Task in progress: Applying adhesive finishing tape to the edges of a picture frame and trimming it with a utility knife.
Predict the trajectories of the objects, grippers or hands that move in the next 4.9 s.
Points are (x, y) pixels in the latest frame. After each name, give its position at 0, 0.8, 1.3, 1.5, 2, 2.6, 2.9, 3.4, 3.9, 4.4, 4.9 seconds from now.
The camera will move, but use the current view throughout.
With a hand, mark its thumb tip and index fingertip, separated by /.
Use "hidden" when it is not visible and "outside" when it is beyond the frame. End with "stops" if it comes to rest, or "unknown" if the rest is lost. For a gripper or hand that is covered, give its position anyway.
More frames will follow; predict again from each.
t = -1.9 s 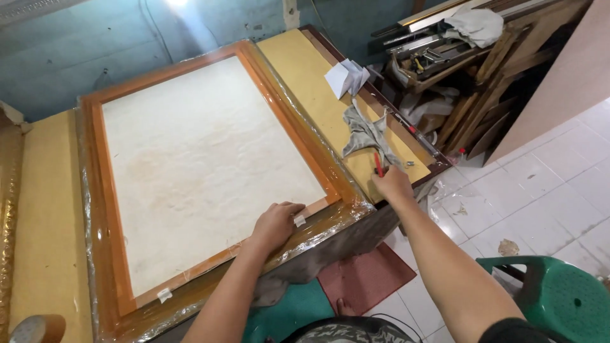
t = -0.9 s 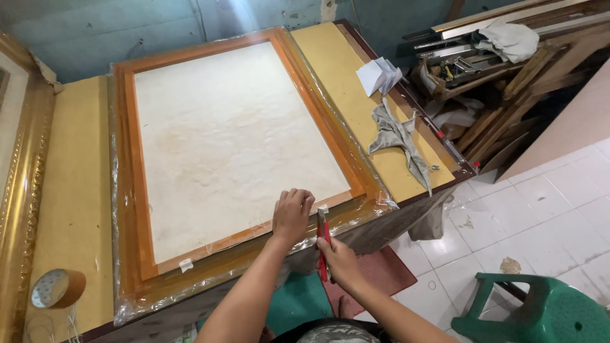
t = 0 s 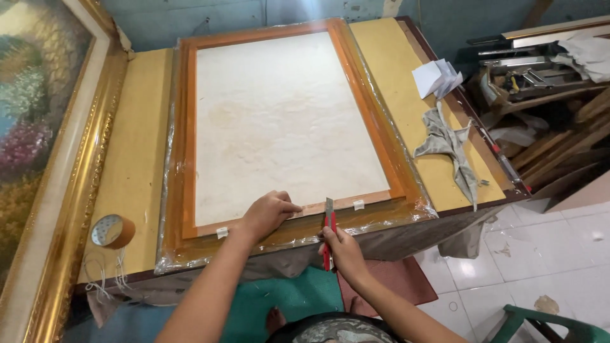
red utility knife: (329, 233) (308, 239) (289, 254) (299, 245) (298, 240) (289, 245) (289, 244) (274, 255) (260, 257) (258, 243) (234, 258)
left hand: (296, 211)/(302, 211) (295, 209)/(294, 211) (287, 207)/(289, 207) (278, 197)/(279, 201) (289, 213)/(285, 210) (282, 210)/(285, 208) (280, 208)/(282, 206) (265, 188)/(265, 200) (258, 190)/(257, 206) (235, 223)/(240, 220) (239, 217)/(235, 217)
right hand: (326, 226)/(317, 238) (308, 231)/(299, 244) (287, 251)/(287, 262) (298, 239)/(291, 249) (298, 234)/(290, 244) (289, 239)/(283, 251) (290, 237)/(285, 251) (276, 249)/(270, 263) (261, 251)/(259, 264) (258, 236)/(257, 247) (236, 252)/(236, 265)

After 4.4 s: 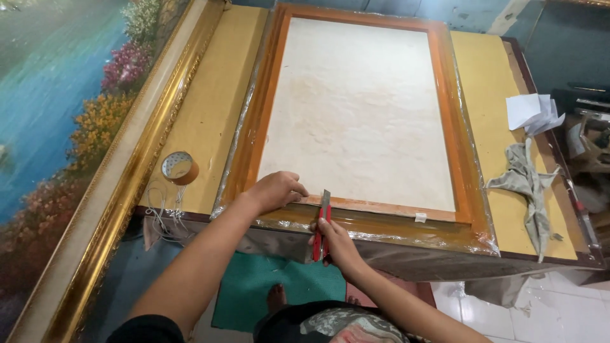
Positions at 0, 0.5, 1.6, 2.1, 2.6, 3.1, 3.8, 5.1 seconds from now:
red utility knife: (322, 225) (299, 233) (226, 211) (196, 214) (307, 188) (500, 212) (515, 217) (515, 217)
roll of brown tape: (180, 168) (180, 168) (180, 168) (164, 165) (265, 139) (439, 193) (463, 205) (314, 193)
left hand: (298, 198)/(303, 197) (300, 193)/(296, 193) (164, 232)/(140, 218) (145, 175)/(153, 185) (256, 143)/(258, 134) (438, 197)/(446, 189) (469, 216)/(473, 211) (333, 201)/(323, 183)
right hand: (320, 218)/(312, 228) (297, 227)/(290, 239) (221, 201)/(217, 217) (191, 203)/(188, 217) (311, 175)/(294, 185) (478, 214)/(492, 212) (512, 190)/(500, 176) (477, 207)/(473, 211)

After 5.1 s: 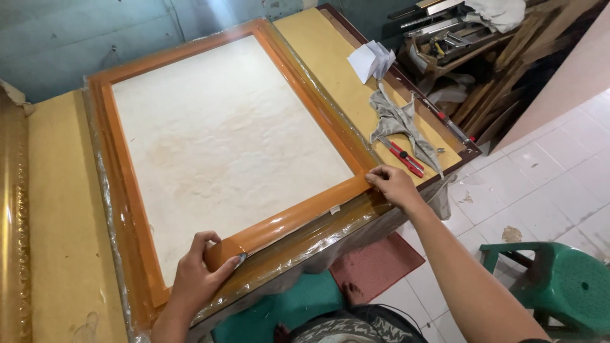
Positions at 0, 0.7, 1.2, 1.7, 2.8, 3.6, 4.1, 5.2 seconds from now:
roll of brown tape: (223, 255) (233, 251) (235, 254) (238, 255) (234, 253) (231, 254) (175, 292) (82, 335)
left hand: (238, 258)/(220, 245) (252, 255)/(235, 241) (254, 260)/(238, 245) (257, 262)/(241, 244) (254, 259)/(239, 243) (251, 261)/(237, 244) (168, 311)/(177, 271) (110, 333)/(97, 313)
right hand: (366, 175)/(367, 178) (368, 175)/(372, 179) (366, 177)/(373, 183) (367, 178)/(373, 183) (359, 198)/(362, 176) (355, 193)/(359, 166) (352, 196)/(357, 170) (344, 198)/(351, 174)

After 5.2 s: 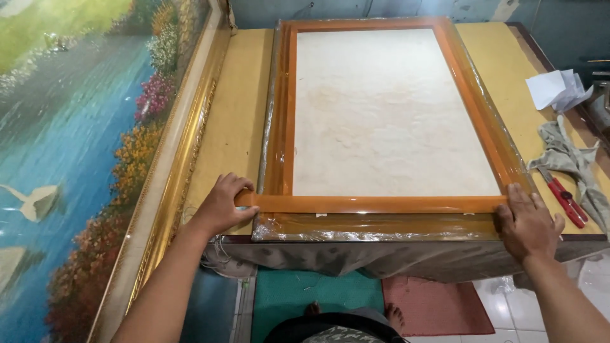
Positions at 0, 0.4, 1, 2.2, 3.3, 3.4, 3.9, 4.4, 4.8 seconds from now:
red utility knife: (565, 197) (565, 197) (565, 197) (565, 197) (575, 187) (575, 187) (362, 198) (294, 223) (289, 223)
roll of brown tape: (242, 200) (246, 202) (248, 202) (284, 186) (279, 192) (278, 192) (270, 193) (254, 188) (255, 187)
left hand: (258, 210)/(253, 191) (259, 215)/(256, 195) (259, 212)/(255, 196) (301, 200)/(276, 164) unknown
right hand: (501, 201)/(510, 184) (501, 200)/(512, 185) (428, 217)/(443, 195) (405, 216)/(418, 192) (578, 189)/(584, 194) (579, 182)/(581, 194) (364, 196)/(367, 198) (290, 223)/(297, 221) (279, 225)/(290, 226)

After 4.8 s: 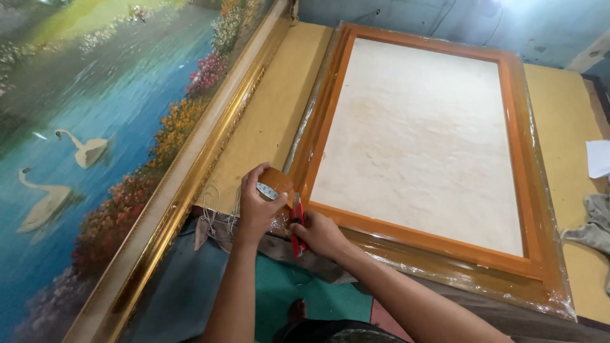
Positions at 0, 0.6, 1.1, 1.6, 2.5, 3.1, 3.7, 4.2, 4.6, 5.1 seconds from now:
red utility knife: (297, 225) (341, 204) (379, 213) (368, 221) (368, 219) (428, 227) (537, 289) outside (605, 321) (553, 281)
roll of brown tape: (274, 185) (312, 187) (355, 202) (343, 215) (344, 214) (405, 215) (514, 265) (598, 311) (585, 291) (525, 263)
left hand: (288, 198)/(269, 165) (300, 183)/(293, 184) (320, 222)/(300, 200) (312, 228)/(292, 201) (304, 216)/(302, 208) (326, 222)/(328, 220) (434, 253)/(433, 251) (534, 280)/(532, 276) (531, 281)/(535, 279) (436, 252)/(443, 247)
right hand: (287, 226)/(297, 229) (324, 207)/(333, 206) (355, 197)/(364, 204) (343, 211)/(345, 209) (342, 211)/(346, 213) (406, 216)/(409, 221) (522, 265)/(511, 263) (609, 314)/(595, 313) (590, 295)/(586, 302) (527, 260)/(533, 274)

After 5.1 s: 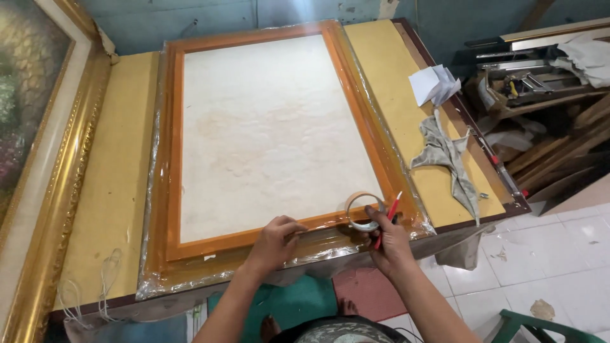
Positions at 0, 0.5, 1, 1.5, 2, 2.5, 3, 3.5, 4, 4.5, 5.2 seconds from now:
red utility knife: (389, 217) (380, 209) (406, 213) (388, 205) (204, 243) (153, 274) (157, 271) (303, 216) (428, 190) (434, 192) (434, 192)
roll of brown tape: (365, 212) (322, 214) (319, 216) (294, 223) (122, 271) (100, 275) (117, 268) (158, 260) (322, 207) (355, 199) (314, 219)
grey cloth rag: (443, 154) (443, 154) (443, 154) (443, 154) (443, 154) (443, 154) (443, 154) (443, 154) (443, 154) (445, 147) (381, 232)
left hand: (302, 235)/(307, 228) (318, 208)/(327, 211) (311, 207)/(321, 212) (287, 215)/(299, 224) (120, 265)/(139, 248) (88, 267)/(123, 250) (110, 268)/(135, 250) (146, 264)/(171, 242) (302, 200)/(320, 224) (342, 194)/(359, 208) (299, 215)/(320, 224)
right hand: (363, 210)/(375, 218) (372, 206)/(374, 215) (400, 225)/(404, 209) (388, 212)/(391, 217) (201, 239)/(203, 242) (144, 267)/(155, 272) (149, 263)/(161, 270) (307, 220)/(300, 215) (441, 193)/(431, 189) (469, 153)/(467, 157) (377, 219)/(370, 207)

